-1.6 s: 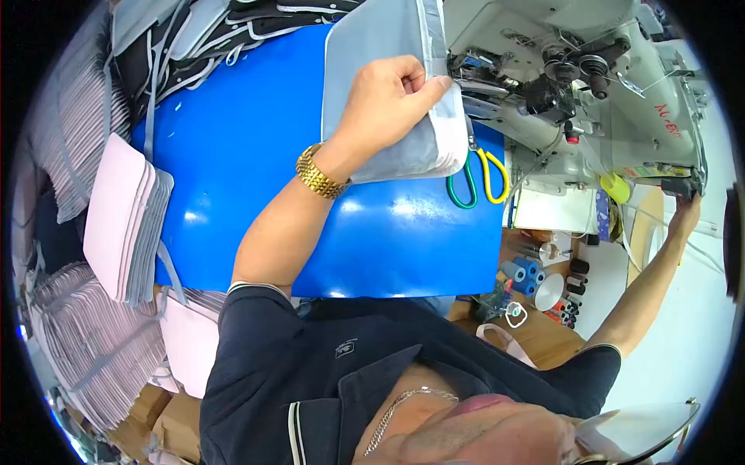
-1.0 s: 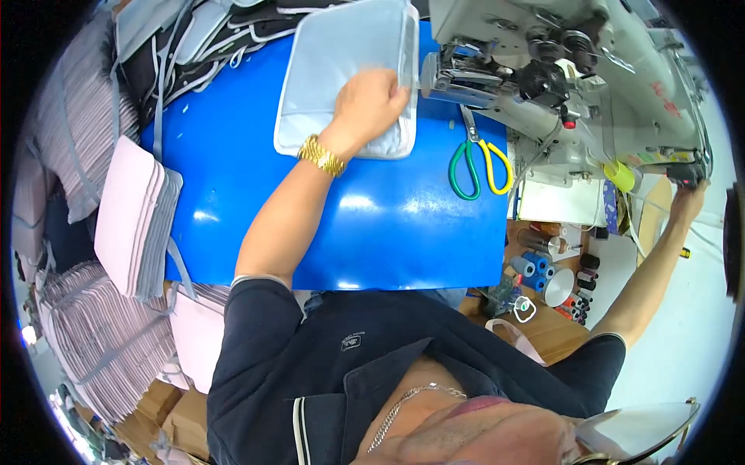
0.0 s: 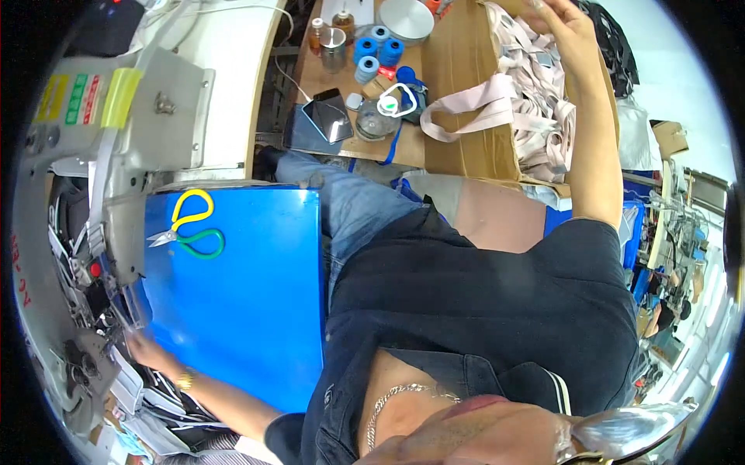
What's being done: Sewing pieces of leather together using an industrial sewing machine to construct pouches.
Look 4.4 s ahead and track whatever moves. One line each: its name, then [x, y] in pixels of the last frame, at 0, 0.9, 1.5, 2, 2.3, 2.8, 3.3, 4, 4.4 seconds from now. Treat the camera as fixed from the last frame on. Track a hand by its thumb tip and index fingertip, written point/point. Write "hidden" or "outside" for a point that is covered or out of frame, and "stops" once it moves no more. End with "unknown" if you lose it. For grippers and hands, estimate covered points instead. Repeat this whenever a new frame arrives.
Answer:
pink zipper strip loop: [471, 105] [493, 92] [302, 272] [200, 244] [207, 246] [221, 292] [222, 268] [224, 259] [220, 253]
pink panel with grey lining: [280, 452] [280, 452] [280, 452] [282, 454] [279, 448] [294, 420] [287, 396] stops
left hand: [134, 332]/[132, 329] [228, 307]/[220, 302] [295, 400]/[287, 393] [265, 434]/[256, 438] [284, 439]/[276, 442] [262, 403]/[257, 408] [258, 363]/[250, 359] [267, 365]/[260, 361] [253, 387]/[251, 375]
right hand: [530, 4]/outside [517, 74]/[514, 73] [276, 138]/[309, 63] [251, 262]/[248, 256] [254, 257]/[261, 246] [230, 344]/[240, 329] [273, 355]/[264, 340] [273, 355]/[274, 341] [271, 337]/[274, 325]

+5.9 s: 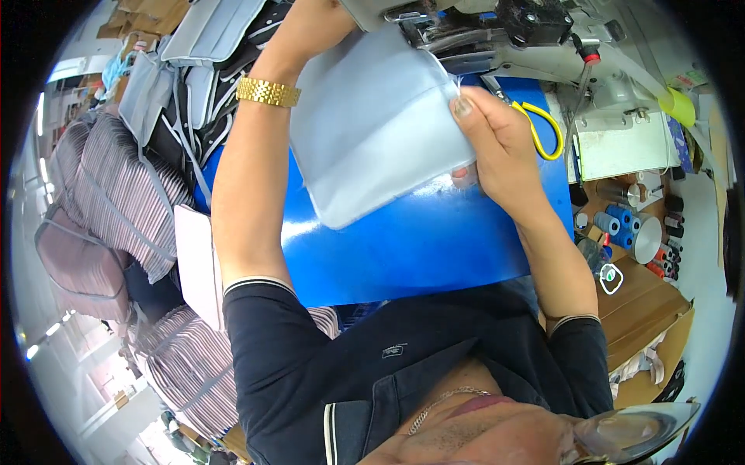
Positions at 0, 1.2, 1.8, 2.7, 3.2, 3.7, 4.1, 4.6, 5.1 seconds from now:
pink zipper strip loop: hidden [444, 94] [440, 106] [438, 112] [427, 99] [450, 131] [440, 124] [439, 87] [434, 79]
pink panel with grey lining: [378, 128] [354, 145] [380, 143] [327, 95] [358, 42] [405, 193] [387, 173] [381, 171] [350, 104]
left hand: [366, 12]/outside [400, 80]/[419, 57] [415, 237]/[445, 212] [385, 130]/[434, 109] [368, 76]/[413, 53] [449, 107]/[433, 75] [422, 277]/[444, 252] [426, 278]/[476, 250] [401, 171]/[446, 149]
right hand: [456, 102]/[436, 116] [428, 77]/[428, 70] [432, 97]/[416, 74] [428, 87]/[411, 76] [428, 90]/[412, 71] [430, 88]/[413, 74] [425, 95]/[404, 78] [425, 83]/[404, 75] [425, 83]/[406, 74]

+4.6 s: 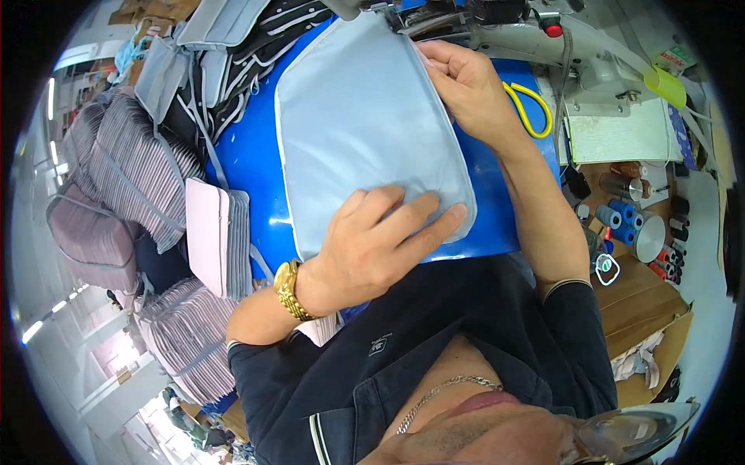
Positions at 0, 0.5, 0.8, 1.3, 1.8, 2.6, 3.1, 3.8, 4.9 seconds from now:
pink zipper strip loop: [428, 67] [424, 60] [421, 103] [417, 105] [458, 132] [460, 158] [401, 141] [401, 126] [426, 93]
pink panel with grey lining: [370, 139] [345, 81] [323, 54] [351, 29] [382, 128] [381, 116] [373, 68] [365, 53] [404, 149]
left hand: [409, 240]/[455, 213] [388, 139]/[427, 119] [364, 93]/[409, 73] [368, 59]/[397, 36] [422, 96]/[406, 59] [396, 210]/[431, 183] [354, 117]/[406, 97] [344, 86]/[396, 69] [414, 104]/[401, 72]
right hand: [415, 64]/[397, 57] [415, 63]/[400, 56] [418, 65]/[401, 53] [414, 67]/[406, 56] [428, 80]/[419, 76] [458, 195]/[435, 165] [424, 124]/[409, 110] [431, 102]/[426, 117] [435, 162]/[445, 176]

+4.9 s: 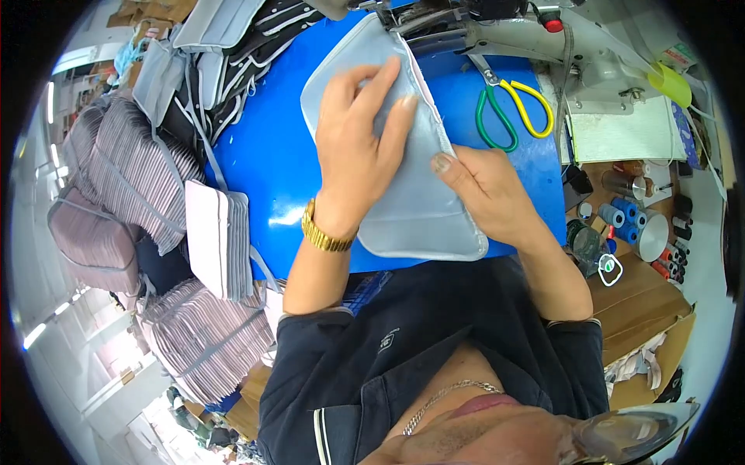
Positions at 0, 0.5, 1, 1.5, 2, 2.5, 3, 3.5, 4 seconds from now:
pink panel with grey lining: [402, 151] [378, 134] [380, 126] [358, 110] [354, 66] [381, 55] [356, 59] [347, 67] [405, 148]
left hand: [411, 104]/[398, 71] [332, 189]/[326, 169] [341, 181]/[334, 162] [314, 158]/[311, 143] [305, 100]/[313, 93] [355, 133]/[339, 114] [392, 99]/[407, 58] [394, 96]/[408, 65] [425, 255]/[418, 223]
right hand: [434, 164]/[444, 177] [438, 114]/[427, 133] [470, 130]/[492, 145] [439, 102]/[461, 125] unknown

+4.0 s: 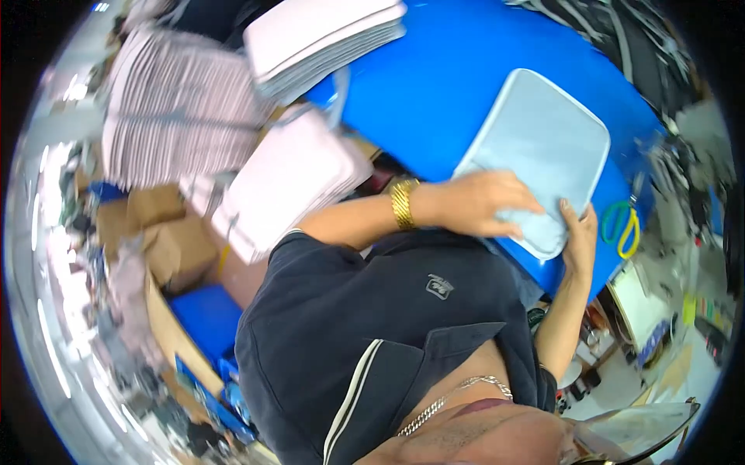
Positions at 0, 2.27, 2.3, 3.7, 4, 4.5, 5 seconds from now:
pink zipper strip loop: hidden [575, 215] [576, 217] [632, 182] [619, 184] [613, 172] [630, 150]
pink panel with grey lining: [538, 157] [530, 233] [532, 234] [603, 166] [597, 157] [597, 129] [624, 107]
pink panel with grey lining: [320, 29] [501, 81] [504, 82] hidden hidden hidden hidden
left hand: [515, 238]/[537, 215] [572, 201]/[575, 182] [574, 202]/[576, 184] [650, 131]/[666, 130] [646, 118]/[662, 120] [648, 91]/[658, 93] [607, 153]/[616, 140]
right hand: [561, 201]/[567, 189] [579, 225]/[596, 238] [580, 226]/[597, 240] [638, 174]/[634, 157] [642, 166]/[639, 150] [640, 159]/[635, 147] [640, 163]/[633, 157]

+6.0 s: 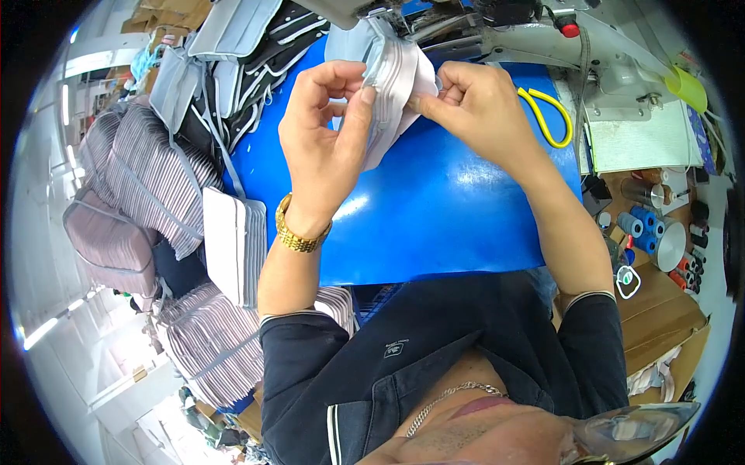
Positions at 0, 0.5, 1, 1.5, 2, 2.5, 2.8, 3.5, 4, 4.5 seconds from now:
pink zipper strip loop: [393, 87] [404, 74] [412, 63] [409, 65] [427, 124] [424, 106] [418, 80] [402, 78] [411, 79] [425, 71]
pink panel with grey lining: [349, 52] [347, 55] [349, 54] [326, 98] [353, 107] [365, 106] [350, 83] [347, 53] [355, 56] [355, 64]
pink panel with grey lining: [424, 79] [421, 80] [433, 122] [443, 161] [451, 195] [460, 196] [448, 154] [421, 74] [429, 71] hidden
left hand: [366, 96]/[359, 70] [378, 110]/[394, 72] [407, 88]/[415, 68] [415, 66]/[411, 47] [429, 140]/[426, 110] [453, 169]/[437, 139] [431, 114]/[423, 96] [385, 93]/[373, 83] [374, 102]/[389, 69] [401, 112]/[419, 89]
right hand: [414, 104]/[441, 103] [394, 97]/[419, 126] [396, 96]/[400, 118] [402, 75]/[400, 103] [437, 173]/[443, 180] [437, 172]/[441, 191] [422, 117]/[423, 145] [396, 94]/[445, 113] [405, 91]/[425, 118] [394, 113]/[391, 129]

